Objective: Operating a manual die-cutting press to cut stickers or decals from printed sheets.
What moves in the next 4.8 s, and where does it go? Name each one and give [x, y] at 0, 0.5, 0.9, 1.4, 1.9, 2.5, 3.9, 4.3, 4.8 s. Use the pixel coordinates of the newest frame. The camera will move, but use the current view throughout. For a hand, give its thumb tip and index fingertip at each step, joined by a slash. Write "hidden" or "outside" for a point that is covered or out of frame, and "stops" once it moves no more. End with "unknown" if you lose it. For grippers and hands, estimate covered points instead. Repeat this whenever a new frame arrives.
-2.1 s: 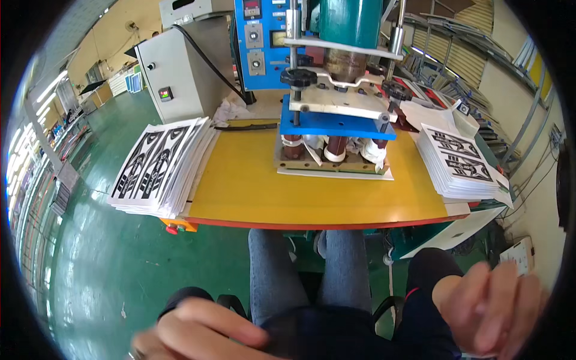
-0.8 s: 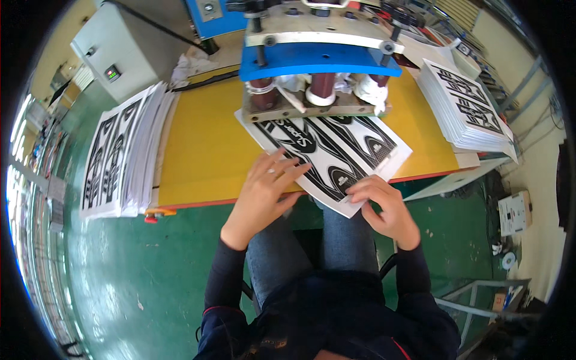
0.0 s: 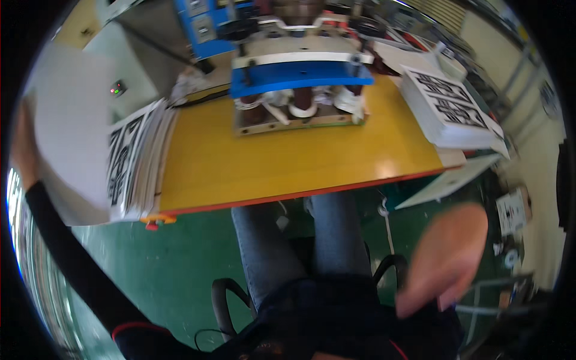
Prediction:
black-and-white printed decal sheet: [159, 158] [112, 161] [112, 161] [148, 132] stops
black-and-white printed decal sheet: [448, 99] [439, 102] [380, 139] [292, 143] [302, 154] [300, 155] [303, 154] [312, 151] [313, 150]
right hand: [443, 293]/[418, 289] [430, 124]/[432, 121] [339, 204]/[344, 163] [328, 173]/[325, 152] [389, 153]/[384, 137] [385, 148]/[382, 129] stops

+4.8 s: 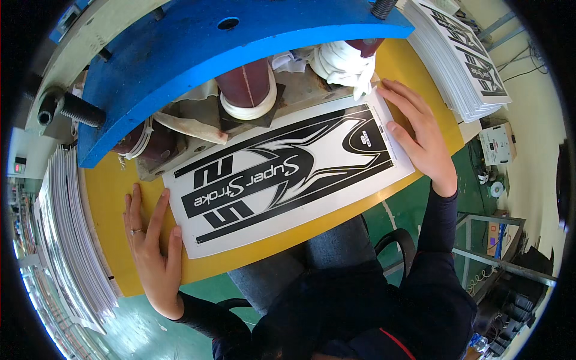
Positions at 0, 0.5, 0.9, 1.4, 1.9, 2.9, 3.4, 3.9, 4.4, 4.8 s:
black-and-white printed decal sheet: [286, 164] [287, 161] [287, 164] [284, 166] [277, 167] [287, 164] [266, 167] stops

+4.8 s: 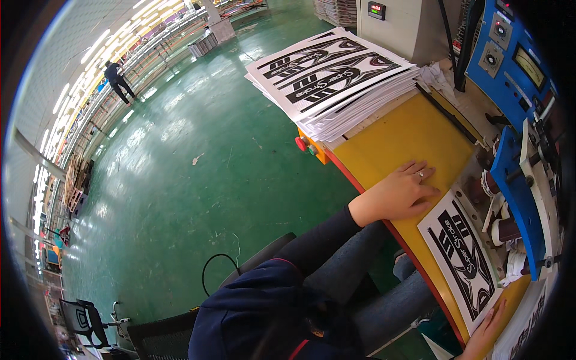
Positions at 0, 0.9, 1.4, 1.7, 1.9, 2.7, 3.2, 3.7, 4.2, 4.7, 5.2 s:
black-and-white printed decal sheet: [466, 256] [466, 256] [464, 253] [471, 242] [476, 241] [478, 243] [476, 242] [476, 241] [478, 242] [480, 245] [469, 245]
right hand: [493, 307]/[504, 298] [490, 306]/[502, 298] [487, 320]/[492, 310] [478, 319]/[486, 305] [483, 313]/[495, 299] [487, 308]/[495, 296] stops

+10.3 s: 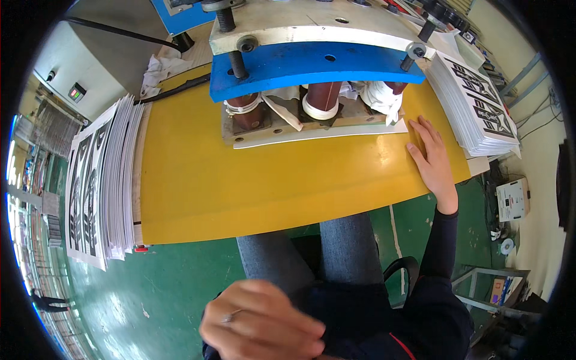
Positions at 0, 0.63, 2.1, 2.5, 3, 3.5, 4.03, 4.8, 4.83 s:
black-and-white printed decal sheet: [322, 133] [322, 133] hidden [81, 192] [83, 192] [95, 167] stops
black-and-white printed decal sheet: [481, 99] [481, 99] [481, 99] [481, 99] [477, 99] [350, 159] [326, 172] [316, 166] [315, 166]
left hand: outside [316, 257]/[327, 233] unknown

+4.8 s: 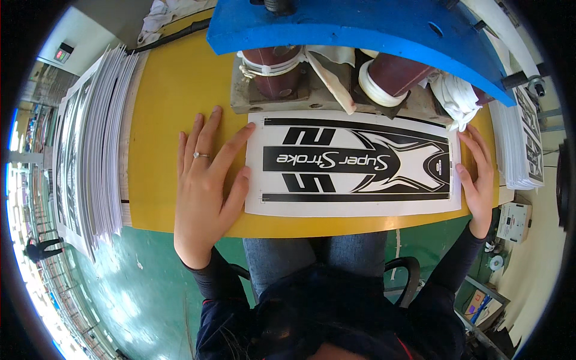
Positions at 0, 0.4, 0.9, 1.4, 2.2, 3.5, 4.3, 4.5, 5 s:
black-and-white printed decal sheet: [356, 157] [356, 156] [359, 159] [370, 161] [369, 161] [362, 160] [363, 155] stops
left hand: [238, 169]/[247, 128] [238, 168]/[251, 129] [237, 168]/[250, 128] [227, 165]/[238, 128] [226, 164]/[238, 127] [230, 165]/[242, 129] [228, 162]/[239, 126] [227, 159]/[231, 124] [247, 154]/[240, 120]

